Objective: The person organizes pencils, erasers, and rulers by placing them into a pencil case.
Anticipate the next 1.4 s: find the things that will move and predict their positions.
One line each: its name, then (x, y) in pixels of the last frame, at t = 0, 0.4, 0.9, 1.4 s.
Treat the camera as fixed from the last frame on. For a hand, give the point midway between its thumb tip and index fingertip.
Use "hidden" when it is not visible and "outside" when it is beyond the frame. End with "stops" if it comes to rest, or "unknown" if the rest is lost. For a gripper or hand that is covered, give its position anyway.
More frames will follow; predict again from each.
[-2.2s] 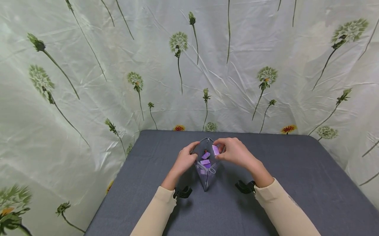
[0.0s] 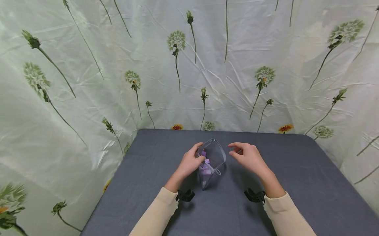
clear zippered pencil case: (210, 164) (217, 169) stops
left hand: (203, 150) (216, 161) (221, 177) (221, 177)
right hand: (228, 151) (233, 154) (238, 160) (239, 163)

